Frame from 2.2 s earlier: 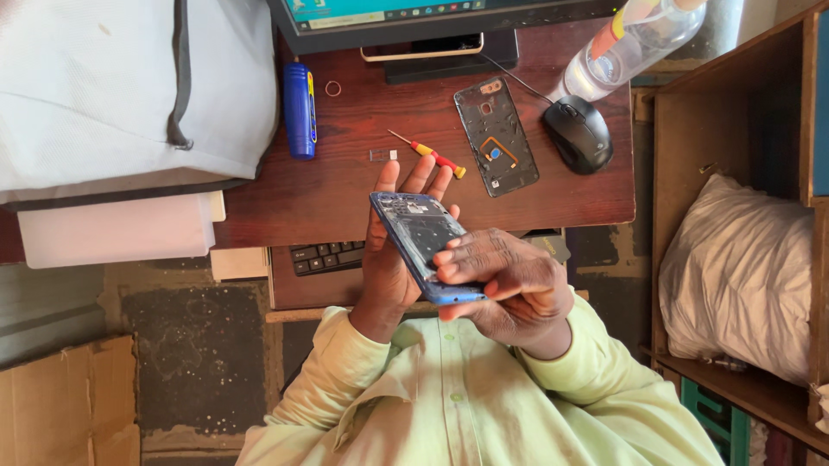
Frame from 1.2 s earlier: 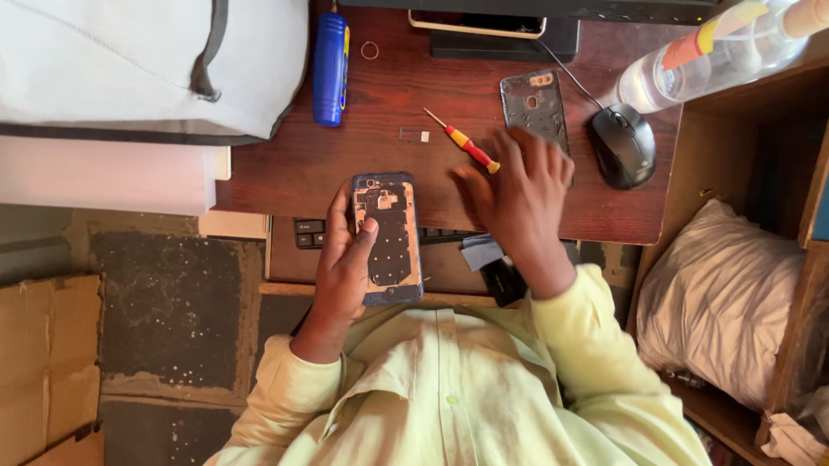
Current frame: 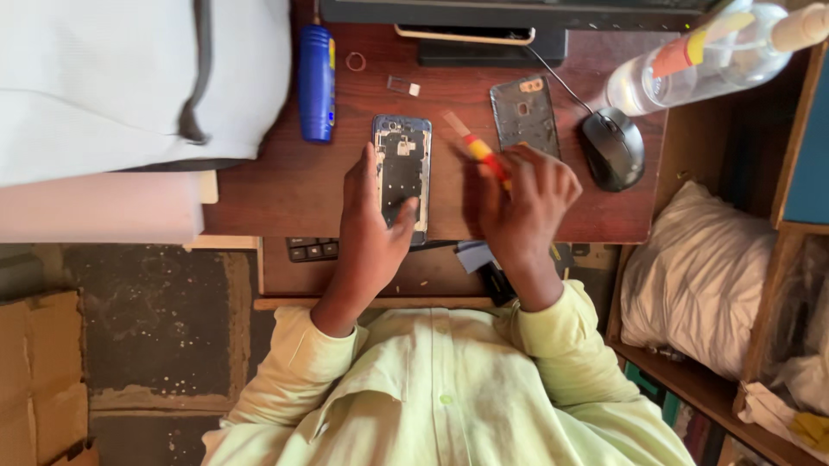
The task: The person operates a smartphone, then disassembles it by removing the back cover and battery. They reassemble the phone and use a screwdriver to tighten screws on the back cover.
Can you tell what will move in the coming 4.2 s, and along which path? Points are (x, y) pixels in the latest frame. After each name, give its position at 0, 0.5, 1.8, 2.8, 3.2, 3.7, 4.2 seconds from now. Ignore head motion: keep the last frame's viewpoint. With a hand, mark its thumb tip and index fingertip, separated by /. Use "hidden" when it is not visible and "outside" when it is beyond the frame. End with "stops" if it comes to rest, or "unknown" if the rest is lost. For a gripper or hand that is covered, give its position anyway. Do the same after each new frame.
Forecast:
blue smartphone without back cover: (402, 179) (455, 141) (448, 158) stops
red and yellow screwdriver: (479, 151) (628, 236) (584, 226) (525, 226) (617, 212) (581, 171) (581, 168)
left hand: (413, 200)/(367, 141) (464, 186)/(428, 119) (457, 231)/(436, 185) (462, 227)/(473, 197) stops
right hand: (487, 167)/(503, 154) (638, 242)/(647, 229) (596, 227)/(631, 209) (521, 232)/(510, 208) (610, 215)/(674, 206) (574, 171)/(626, 164) (574, 167)/(623, 162)

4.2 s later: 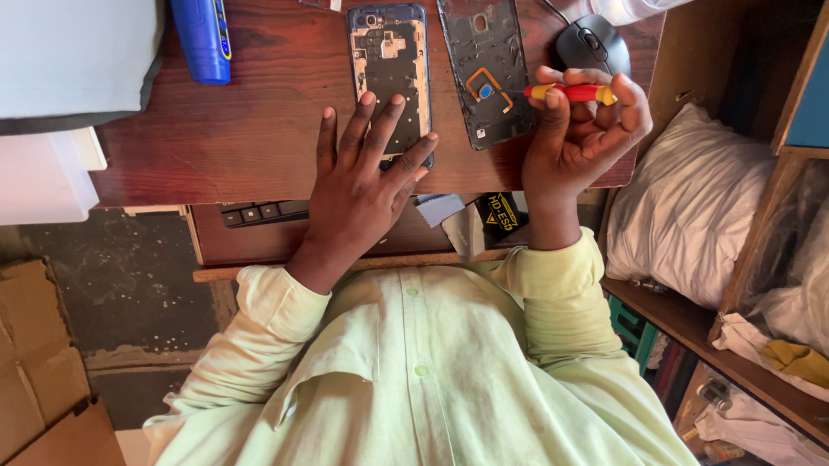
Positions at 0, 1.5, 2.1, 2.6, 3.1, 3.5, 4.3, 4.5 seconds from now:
red and yellow screwdriver: (566, 93) (587, 42) (586, 39) (598, 40) (573, 113) (504, 171) (482, 179) (478, 181)
left hand: (421, 173)/(436, 134) (462, 44)/(460, 40) (474, 40)/(465, 36) (482, 25)/(486, 12) (402, 143)/(412, 135) (421, 165)/(412, 161) stops
right hand: (555, 93)/(615, 83) (577, 37)/(655, 20) (570, 37)/(643, 19) (582, 38)/(656, 24) (562, 115)/(638, 106) (493, 171)/(556, 174) (464, 183)/(524, 184) (457, 185)/(514, 187)

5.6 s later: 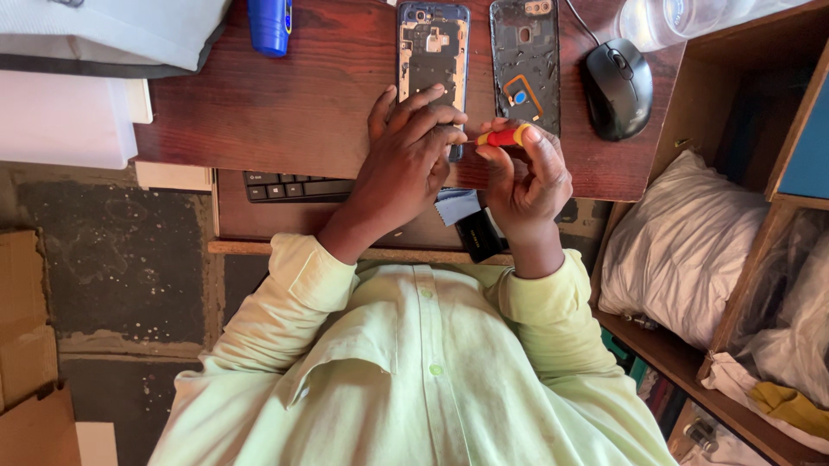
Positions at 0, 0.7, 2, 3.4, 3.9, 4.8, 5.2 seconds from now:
red and yellow screwdriver: (500, 137) (487, 132) (483, 149) (638, 109) (639, 105) (634, 101) (633, 100)
left hand: (438, 155)/(458, 143) (441, 156)/(456, 134) (459, 164)/(455, 137) (484, 117)/(480, 109) (517, 48)/(515, 50) (539, 48)/(529, 39) (533, 63)/(527, 60)
right hand: (489, 143)/(532, 128) (477, 138)/(508, 118) (473, 142)/(497, 140) (634, 117)/(709, 115) (630, 110)/(701, 103) (621, 107)/(694, 100) (619, 105)/(692, 97)

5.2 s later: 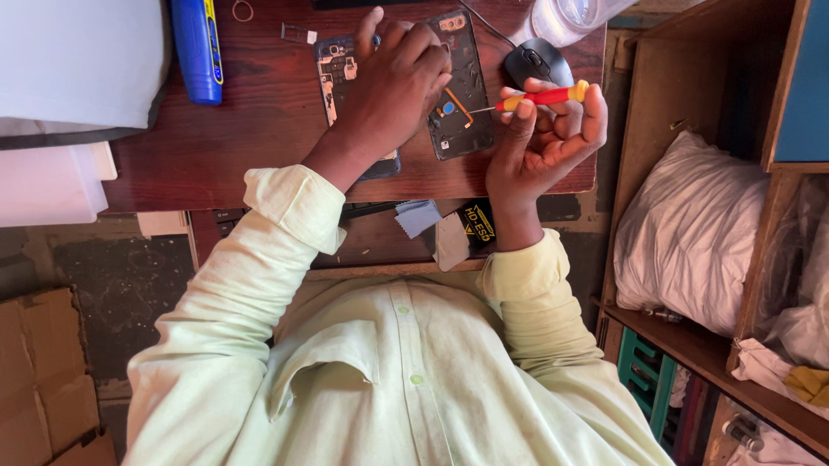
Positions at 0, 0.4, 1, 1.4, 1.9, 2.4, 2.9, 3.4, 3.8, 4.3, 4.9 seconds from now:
red and yellow screwdriver: (538, 98) (537, 99) (465, 177) (423, 183) (408, 178) (407, 180) (393, 174) (389, 160) (384, 163) (368, 166) (366, 170)
left hand: (448, 78)/(441, 76) (431, 72)/(433, 73) (372, 176)/(368, 168) (378, 181)/(365, 172) (379, 183)/(366, 171) (376, 183)/(367, 171) (383, 183)/(370, 176) (366, 185)/(375, 163) (366, 183)/(374, 163) (365, 183)/(370, 162) (362, 178)/(364, 161)
right hand: (526, 105)/(592, 87) (525, 105)/(594, 86) (455, 187)/(514, 171) (414, 194)/(458, 180) (400, 190)/(433, 180) (397, 191)/(430, 181) (388, 185)/(410, 165) (386, 164)/(397, 153) (378, 167)/(391, 158) (372, 171)/(366, 157) (372, 169)/(359, 163)

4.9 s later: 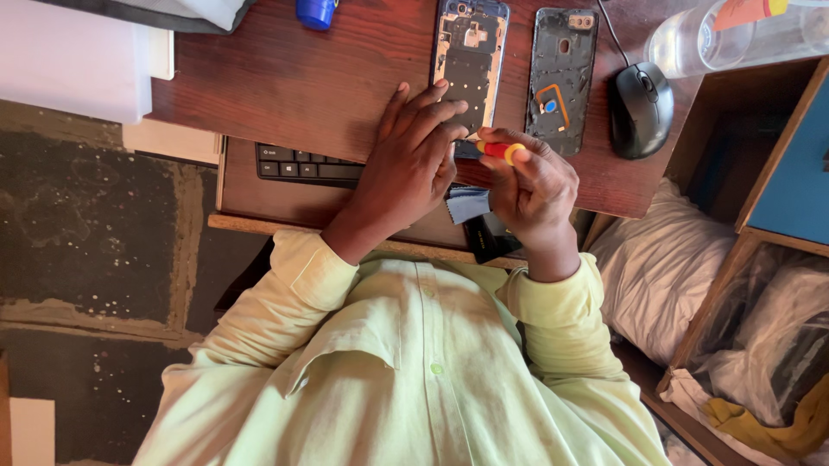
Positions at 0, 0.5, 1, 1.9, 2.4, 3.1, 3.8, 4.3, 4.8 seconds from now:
left hand: (445, 150)/(458, 134) (448, 152)/(460, 131) (466, 161)/(463, 132) stops
right hand: (487, 148)/(521, 143) (488, 151)/(535, 132) (487, 149)/(530, 145) (486, 148)/(534, 144) (489, 157)/(534, 156) (484, 158)/(538, 155) (494, 145)/(536, 142) (485, 155)/(529, 136) (488, 152)/(531, 147)

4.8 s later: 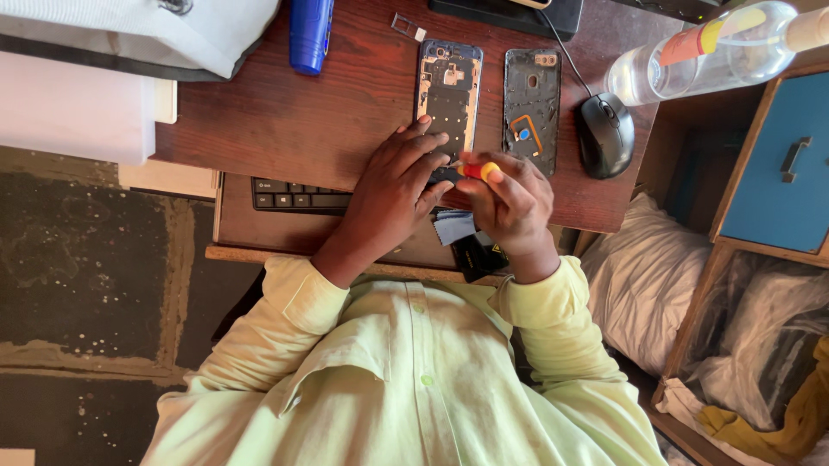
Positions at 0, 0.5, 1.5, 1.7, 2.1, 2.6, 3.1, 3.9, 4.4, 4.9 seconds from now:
red and yellow screwdriver: (477, 171) (481, 171) (623, 162) (621, 162) (621, 159) (620, 156) (617, 156) (566, 123) (535, 95) (521, 90)
left hand: (447, 185)/(444, 159) (447, 184)/(443, 160) (479, 165)/(475, 158) (524, 118)/(531, 105) (528, 103)/(526, 102) (524, 95)/(526, 84) (528, 105)/(526, 98) (456, 104)/(468, 99) (472, 102)/(465, 90) (466, 102)/(468, 92)
right hand: (462, 174)/(497, 168) (458, 175)/(499, 170) (623, 167)/(679, 171) (616, 165)/(673, 169) (614, 162)/(671, 164) (612, 160)/(666, 160) (609, 157)/(666, 156) (548, 131)/(611, 122) (518, 105)/(573, 95) (499, 102)/(555, 86)

